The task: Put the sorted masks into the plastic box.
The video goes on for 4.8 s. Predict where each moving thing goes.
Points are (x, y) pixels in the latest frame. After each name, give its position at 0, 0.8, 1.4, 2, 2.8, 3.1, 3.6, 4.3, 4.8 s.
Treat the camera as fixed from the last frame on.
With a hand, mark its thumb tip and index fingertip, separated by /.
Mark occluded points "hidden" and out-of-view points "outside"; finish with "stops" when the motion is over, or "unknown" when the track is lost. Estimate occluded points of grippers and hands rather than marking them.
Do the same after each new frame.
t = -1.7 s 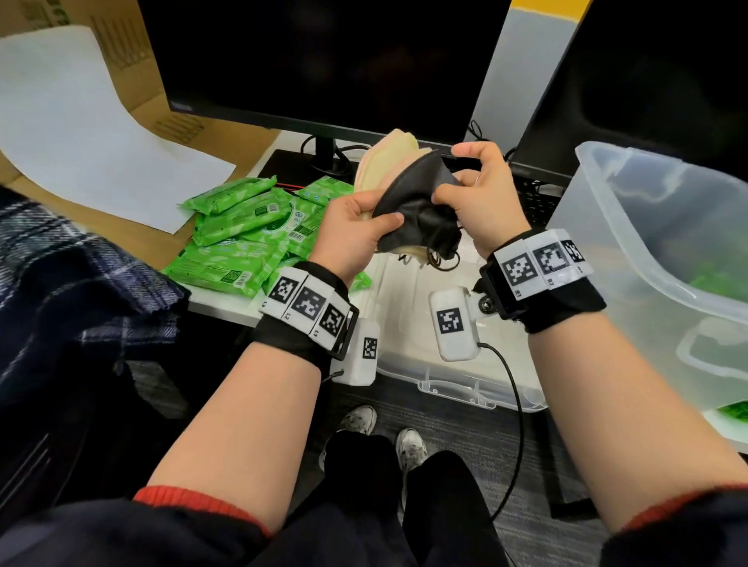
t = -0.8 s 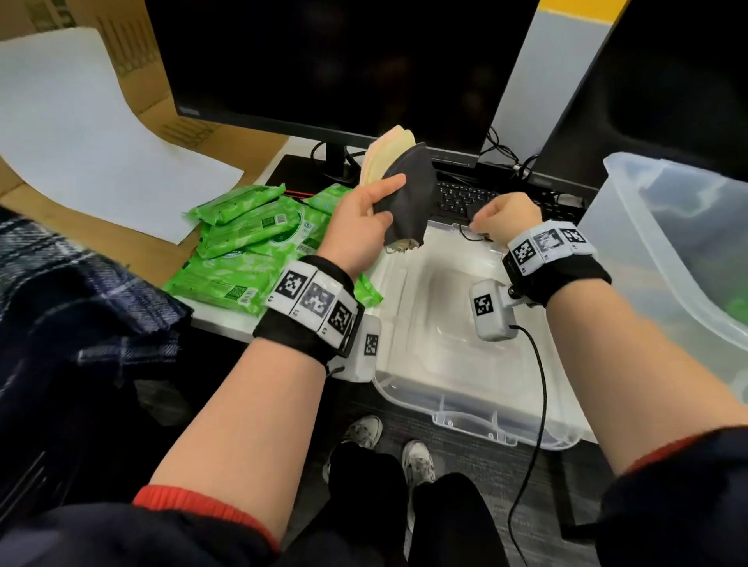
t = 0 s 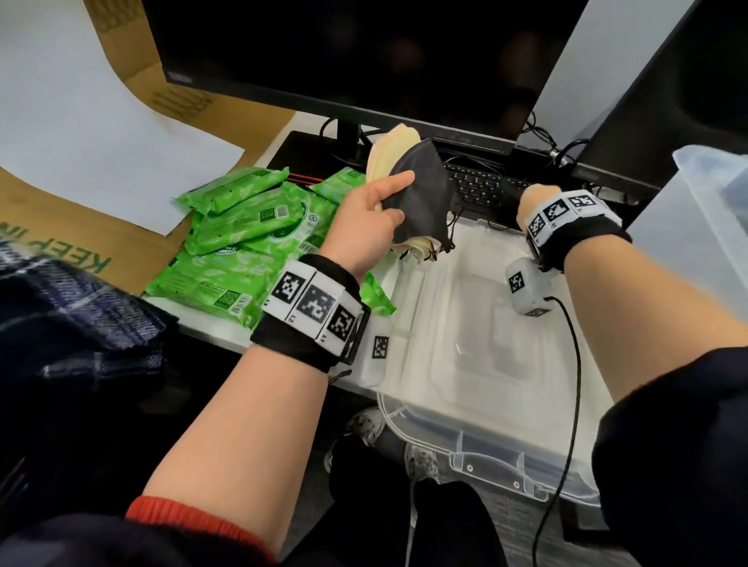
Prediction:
stack of cloth face masks: (411, 189) (435, 216) (441, 241) (437, 223) (450, 240) (447, 245) (429, 241) (470, 272) (445, 273)
black face mask: (510, 203) (459, 194) (485, 241) (464, 264) (464, 249) (464, 256) hidden hidden hidden
left hand: (397, 215)/(412, 174) (460, 237)/(451, 213) (436, 237)/(450, 238) (399, 199)/(448, 228) (433, 260)/(435, 168) (431, 259)/(440, 209) (416, 200)/(443, 223) (438, 259)/(440, 274) (427, 265)/(442, 256)
right hand: (523, 224)/(527, 215) (460, 205)/(437, 216) (532, 192)/(548, 191) (488, 216)/(501, 204) (480, 217)/(514, 217) (469, 243)/(460, 226) (456, 268)/(411, 234) (481, 243)/(528, 248) (459, 232)/(451, 220)

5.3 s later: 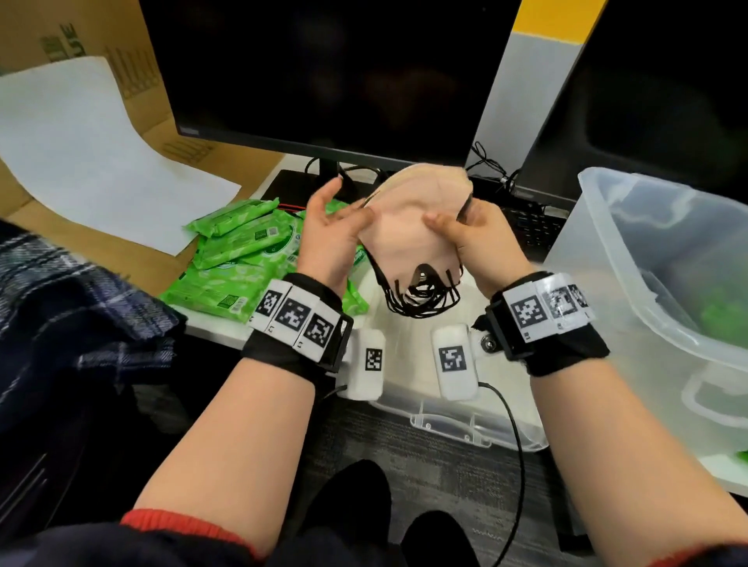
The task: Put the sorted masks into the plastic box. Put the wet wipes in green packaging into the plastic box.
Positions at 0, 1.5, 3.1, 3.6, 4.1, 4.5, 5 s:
stack of cloth face masks: (415, 229) outside hidden hidden hidden outside outside
small clear plastic tray: hidden hidden (612, 316) (670, 285) outside outside outside
left hand: (373, 214)/(344, 182) outside unknown
right hand: (423, 211)/(418, 201) outside unknown

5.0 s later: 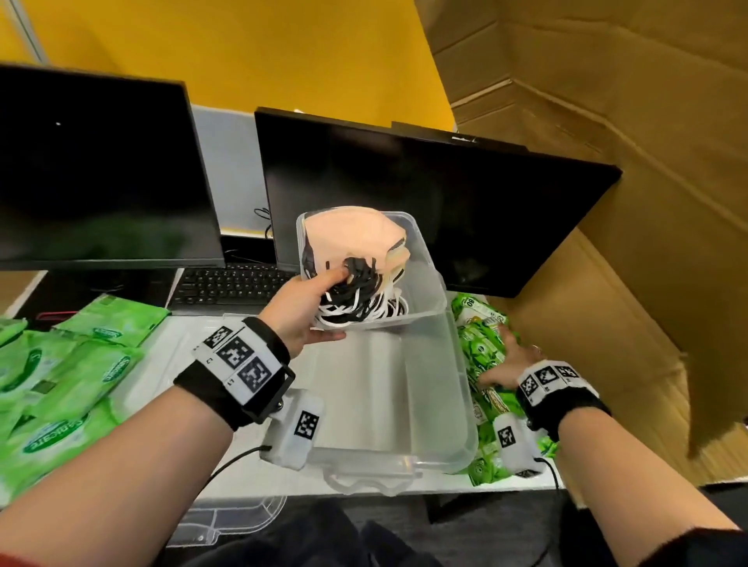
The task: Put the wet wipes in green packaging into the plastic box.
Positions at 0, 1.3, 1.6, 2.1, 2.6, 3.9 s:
stack of cloth face masks: (353, 251) (214, 238) (211, 239) (228, 237) (290, 238) (255, 220)
small clear plastic tray: (372, 269) (234, 251) (231, 252) (245, 251) (306, 253) (274, 235)
large green wet wipes pack: (485, 348) (342, 343) (346, 340) (339, 326) (356, 322) (356, 322)
large green wet wipes pack: hidden (467, 321) (467, 321) (467, 321) (475, 328) (422, 261)
left hand: (348, 269)/(350, 275) (203, 253)/(212, 254) (199, 255)/(211, 251) (214, 257)/(230, 250) (277, 256)/(293, 256) (242, 235)/(256, 235)
right hand: (479, 390)/(501, 322) (321, 375)/(329, 315) (360, 357)/(352, 299) (358, 309)/(341, 287) (459, 329)/(490, 344) (426, 285)/(446, 258)

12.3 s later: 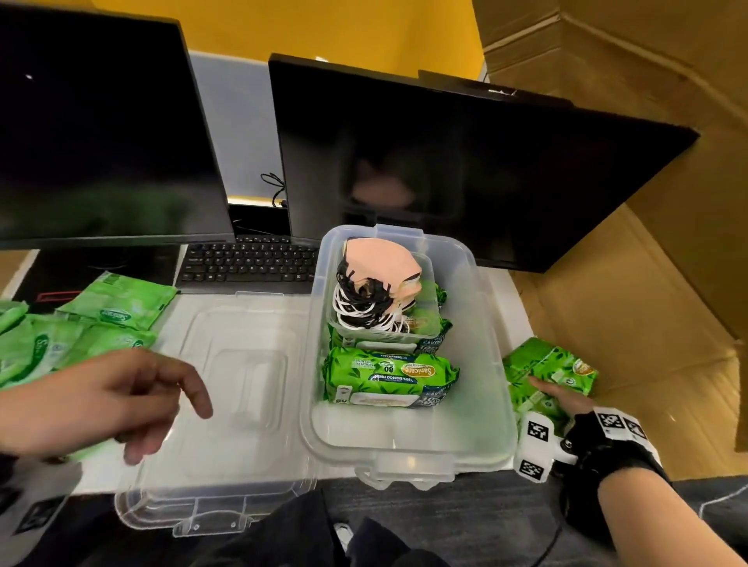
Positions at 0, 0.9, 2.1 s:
large green wet wipes pack: (549, 376) (517, 372) (414, 269)
left hand: (170, 433)/(199, 425) (401, 303)/(423, 314) (389, 225)/(399, 224)
right hand: (516, 376)/(520, 390) (504, 385)/(513, 386) (480, 251)/(484, 239)

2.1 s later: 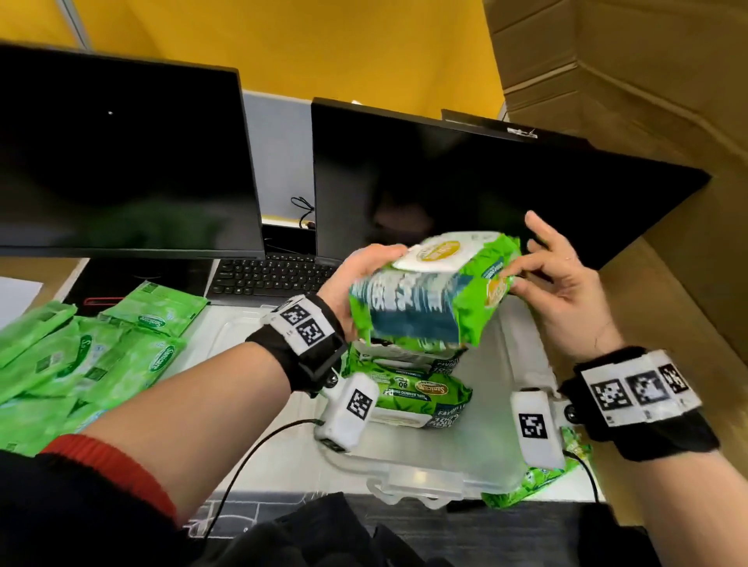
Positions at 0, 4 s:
large green wet wipes pack: (432, 290) (388, 428)
large green wet wipes pack: (540, 474) (406, 273)
left hand: (411, 249)/(421, 249) (346, 240)/(391, 290)
right hand: (494, 276)/(498, 266) (407, 243)/(415, 199)

